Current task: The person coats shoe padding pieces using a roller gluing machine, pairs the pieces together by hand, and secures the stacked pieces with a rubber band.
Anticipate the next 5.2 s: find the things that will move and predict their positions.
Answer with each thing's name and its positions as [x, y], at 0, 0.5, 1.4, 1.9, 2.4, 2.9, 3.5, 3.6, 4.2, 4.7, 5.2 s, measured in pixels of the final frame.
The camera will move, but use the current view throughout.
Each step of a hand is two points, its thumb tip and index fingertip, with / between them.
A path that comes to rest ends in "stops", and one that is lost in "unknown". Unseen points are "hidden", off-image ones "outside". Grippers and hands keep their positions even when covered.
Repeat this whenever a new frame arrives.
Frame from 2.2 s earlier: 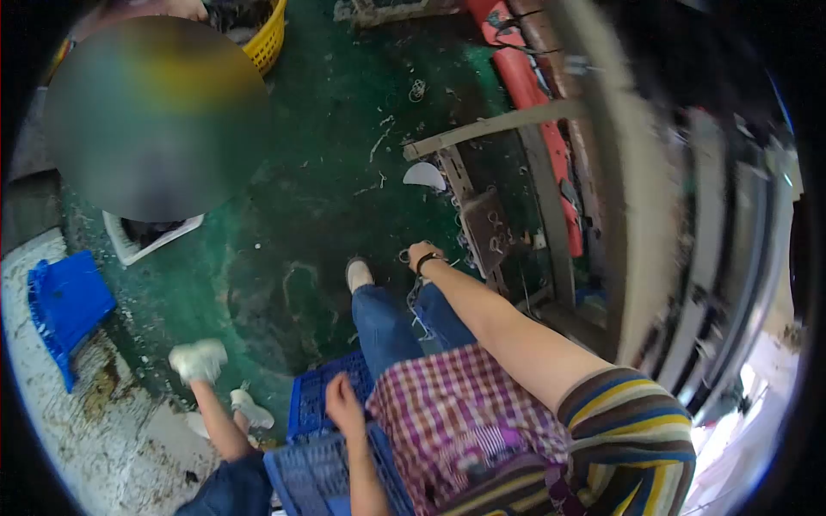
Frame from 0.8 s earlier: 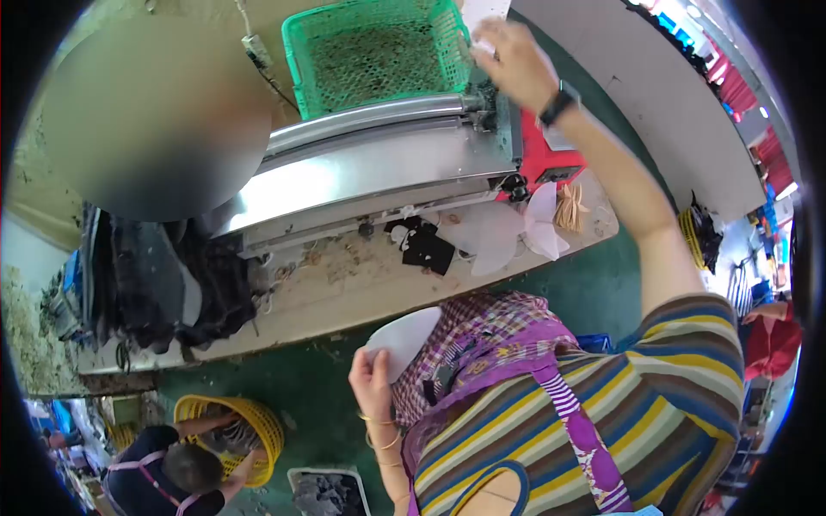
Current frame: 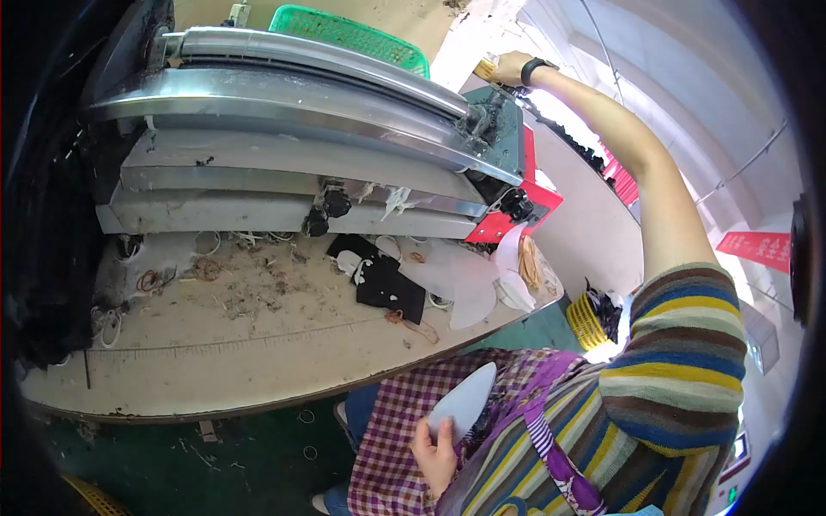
green plastic basket: [351, 39] [352, 42] [371, 49] [392, 65] stops
white half-moon padding piece: [463, 401] [455, 402] [406, 422] [424, 446] [372, 369] [364, 366] [317, 354] [318, 348] [379, 315] [322, 288] [338, 349]
white half-moon padding piece: hidden hidden hidden hidden hidden hidden hidden hidden [486, 146] [418, 127] [406, 155]
left hand: [447, 418]/[443, 421] [462, 417]/[455, 416] [503, 371]/[488, 386] [560, 381]/[545, 394] [539, 260]/[495, 243] [521, 250]/[487, 238] [510, 266]/[465, 256] [503, 257]/[459, 250] [468, 146]/[458, 157] [393, 121]/[366, 141] [439, 84]/[431, 93]
right hand: [496, 74]/[507, 77] [423, 70]/[430, 105] [325, 32]/[328, 89] [350, 12]/[308, 49] [518, 219]/[508, 227] [485, 219]/[486, 223] [517, 287]/[484, 265] [531, 283]/[509, 250] [509, 117]/[496, 113] [408, 97]/[401, 106] [474, 137]/[483, 136]

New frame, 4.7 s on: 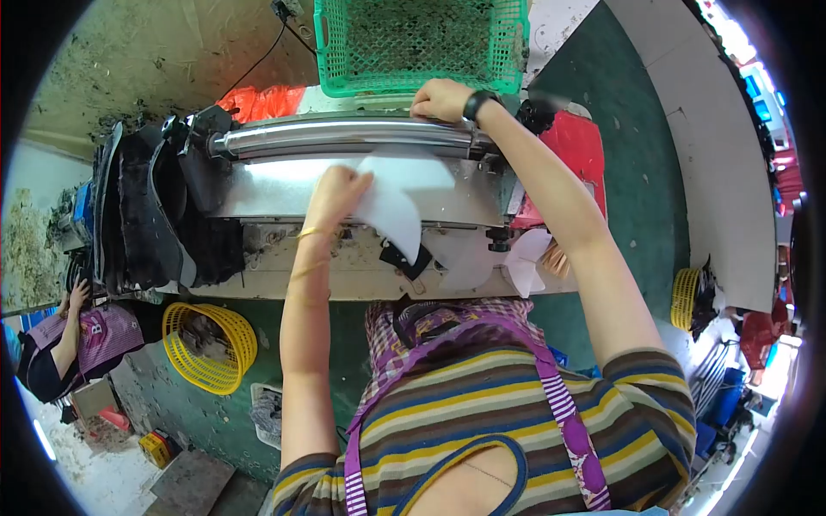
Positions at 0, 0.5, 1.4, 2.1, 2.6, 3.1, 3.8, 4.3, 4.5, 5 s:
white half-moon padding piece: [391, 213] [366, 267] [387, 201] hidden hidden hidden hidden hidden hidden hidden
white half-moon padding piece: [407, 163] [381, 204] hidden hidden hidden hidden hidden hidden hidden hidden
white half-moon padding piece: hidden hidden hidden [483, 256] [454, 266] [418, 216] [382, 173] hidden hidden hidden
white half-moon padding piece: hidden hidden hidden hidden [431, 294] [417, 271] [339, 278] [390, 182] [388, 115] [404, 177]
left hand: [368, 179]/[351, 195] [332, 231]/[334, 231] [456, 274]/[451, 257] [473, 266]/[473, 240] [433, 273]/[428, 266] [379, 248]/[378, 248] [298, 263]/[300, 264] [352, 181]/[340, 174] [369, 190]/[363, 193] [475, 266]/[470, 232]
right hand: [416, 112]/[418, 113] [419, 210]/[424, 212] [419, 204]/[423, 205] [494, 260]/[495, 252] [504, 268]/[503, 247] [445, 219]/[447, 216] [419, 184]/[424, 188] [410, 117]/[408, 110] [404, 115]/[405, 112] [430, 198]/[433, 195]

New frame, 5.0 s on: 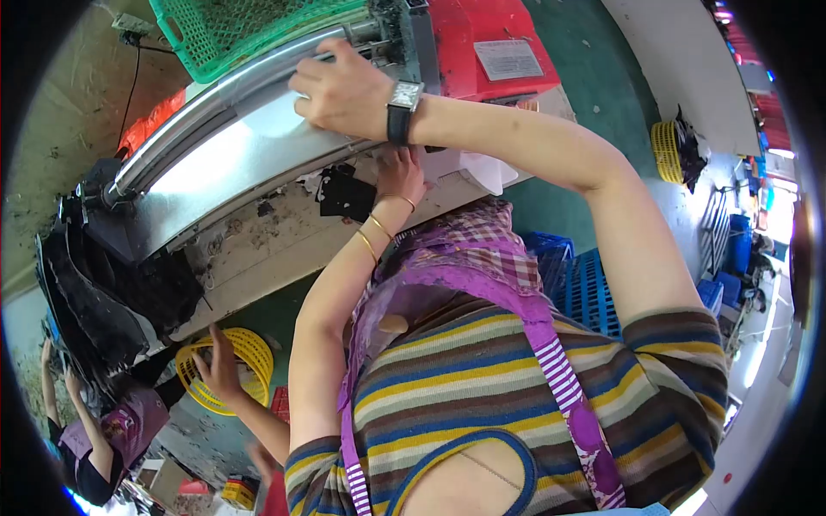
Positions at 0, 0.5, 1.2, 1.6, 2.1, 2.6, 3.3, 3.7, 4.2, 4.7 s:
notched white padding piece: hidden [418, 178] [336, 208] [168, 160] [218, 38] [218, 38] [218, 38] [218, 38] hidden hidden
white half-moon padding piece: hidden hidden [293, 143] outside [336, 19] [261, 221] [293, 251] [276, 181] [247, 57] [273, 99]
white half-moon padding piece: hidden hidden [248, 133] outside outside [275, 153] [234, 68] [251, 106] hidden hidden
left hand: [428, 180]/[406, 147] [395, 192]/[399, 179] [277, 221]/[276, 207] [151, 197]/[144, 175] [145, 21]/[191, 27] [227, 243]/[231, 235] [237, 244]/[239, 231] [228, 209]/[239, 206] [358, 186]/[358, 191] [428, 171]/[424, 159]
right hand: [320, 124]/[321, 119] [443, 178]/[430, 162] [321, 113]/[322, 108] outside [398, 3]/[411, 7] [330, 135]/[298, 142] [273, 58]/[277, 53] [280, 103]/[282, 102] [265, 51]/[266, 42] [311, 110]/[298, 85]

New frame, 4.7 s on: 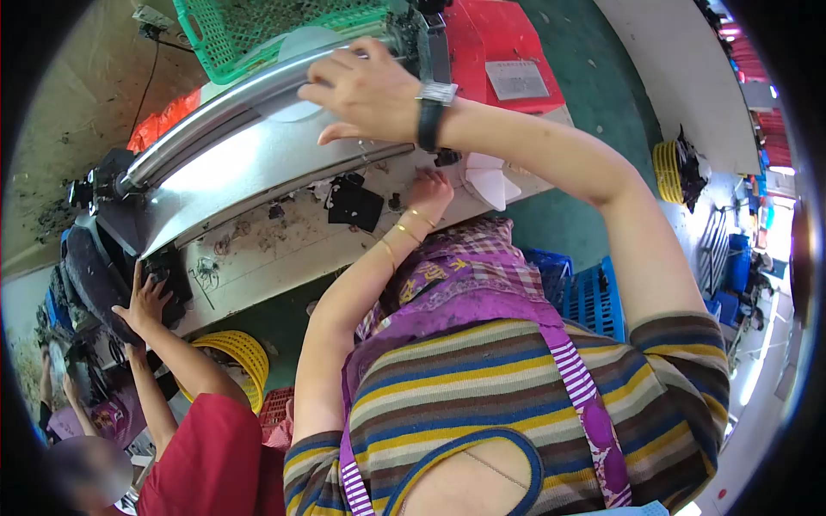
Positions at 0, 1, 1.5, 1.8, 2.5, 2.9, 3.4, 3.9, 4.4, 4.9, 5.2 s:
stack of white padding pieces: [490, 184] [490, 184] [486, 175] [481, 169] [486, 173] [457, 218] [433, 197] [433, 197] [430, 205] [442, 194] [417, 200]
left hand: [433, 184]/[430, 171] [439, 223]/[437, 223] [480, 174]/[477, 167] [472, 163]/[467, 164] [457, 237]/[457, 235] [396, 211]/[391, 210] [257, 134]/[272, 144] [424, 213]/[423, 205] [422, 223]/[432, 192] [428, 202]/[429, 184] [388, 206]/[383, 195]
right hand: [329, 117]/[319, 92] [334, 145]/[340, 145] [489, 186]/[496, 175] [480, 179]/[488, 164] [495, 168]/[491, 163] [448, 225]/[444, 212] [314, 42]/[314, 40] [322, 143]/[329, 144] [439, 216]/[432, 201] [456, 206]/[451, 186] [437, 181]/[439, 164]

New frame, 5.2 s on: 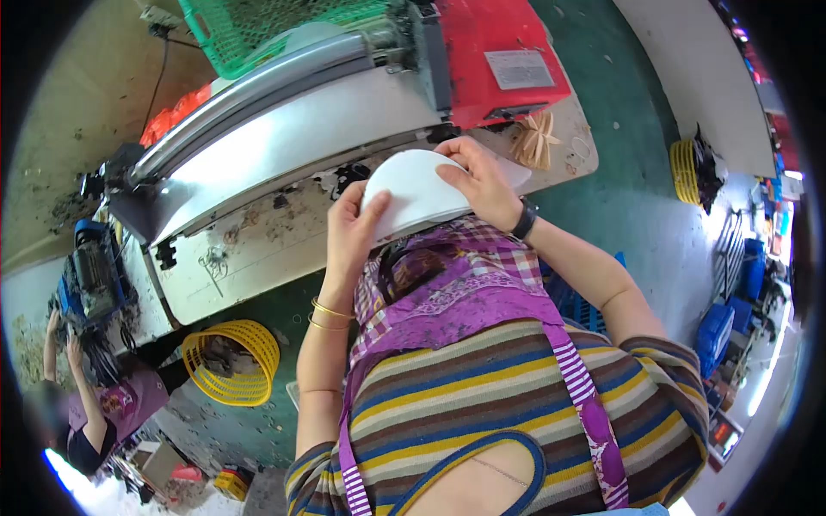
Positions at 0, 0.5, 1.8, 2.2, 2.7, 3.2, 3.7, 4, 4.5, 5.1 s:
stack of white padding pieces: [416, 190] [305, 159] [283, 168] [281, 164] [272, 158] [258, 182] [263, 166] [255, 204] [258, 182] [263, 192]
left hand: [386, 195]/[383, 185] [258, 161]/[260, 174] [248, 147]/[243, 168] [246, 132]/[240, 155] [237, 125]/[227, 156] [224, 175]/[222, 180] [227, 148]/[226, 166] [219, 182]/[219, 197] [228, 172]/[225, 169] [234, 192]/[229, 185]
right hand: [436, 170]/[438, 153] [310, 109]/[332, 112] [288, 79]/[289, 69] [277, 55]/[280, 49] [262, 70]/[266, 64] [295, 128]/[300, 121] [265, 66]/[270, 62] [293, 115]/[294, 111] [245, 76]/[247, 71] [256, 62]/[255, 58]

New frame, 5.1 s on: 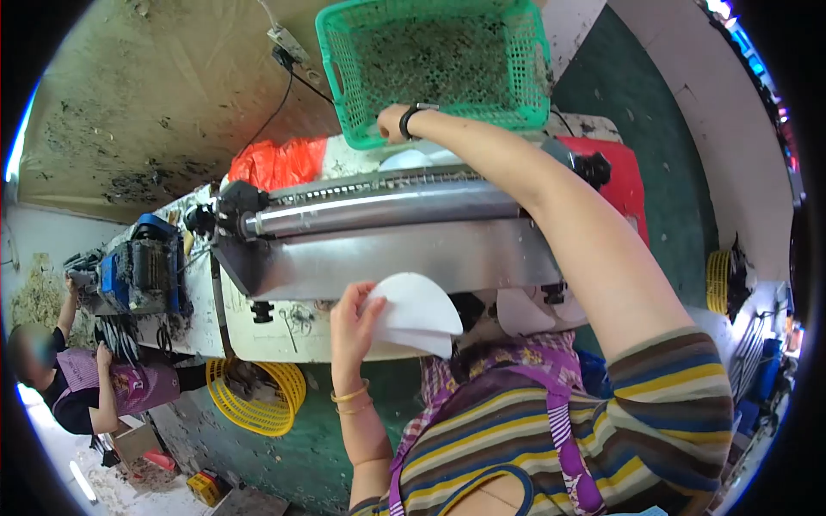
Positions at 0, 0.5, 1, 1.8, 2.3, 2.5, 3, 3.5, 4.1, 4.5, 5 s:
stack of white padding pieces: [414, 313] [413, 307] [427, 351] [432, 288] [408, 308] [413, 293] [401, 304] [405, 305] [398, 357] [424, 298] [431, 372]
left hand: [380, 300]/[372, 289] [381, 299]/[375, 289] [383, 325]/[379, 319] [409, 248]/[389, 256] [383, 262]/[366, 278] [387, 240]/[364, 259] [364, 272]/[354, 280] [371, 251]/[358, 273] [391, 293]/[394, 310] [389, 242]/[383, 265] [409, 342]/[409, 333]
right hand: [393, 147]/[390, 140] [411, 157]/[413, 155] [485, 279]/[488, 279] [438, 176]/[444, 169] [456, 231]/[463, 222] [409, 179]/[415, 175] [466, 246]/[469, 238] [410, 173]/[410, 165] [472, 264]/[468, 259] [418, 183]/[412, 181] [470, 246]/[469, 236]

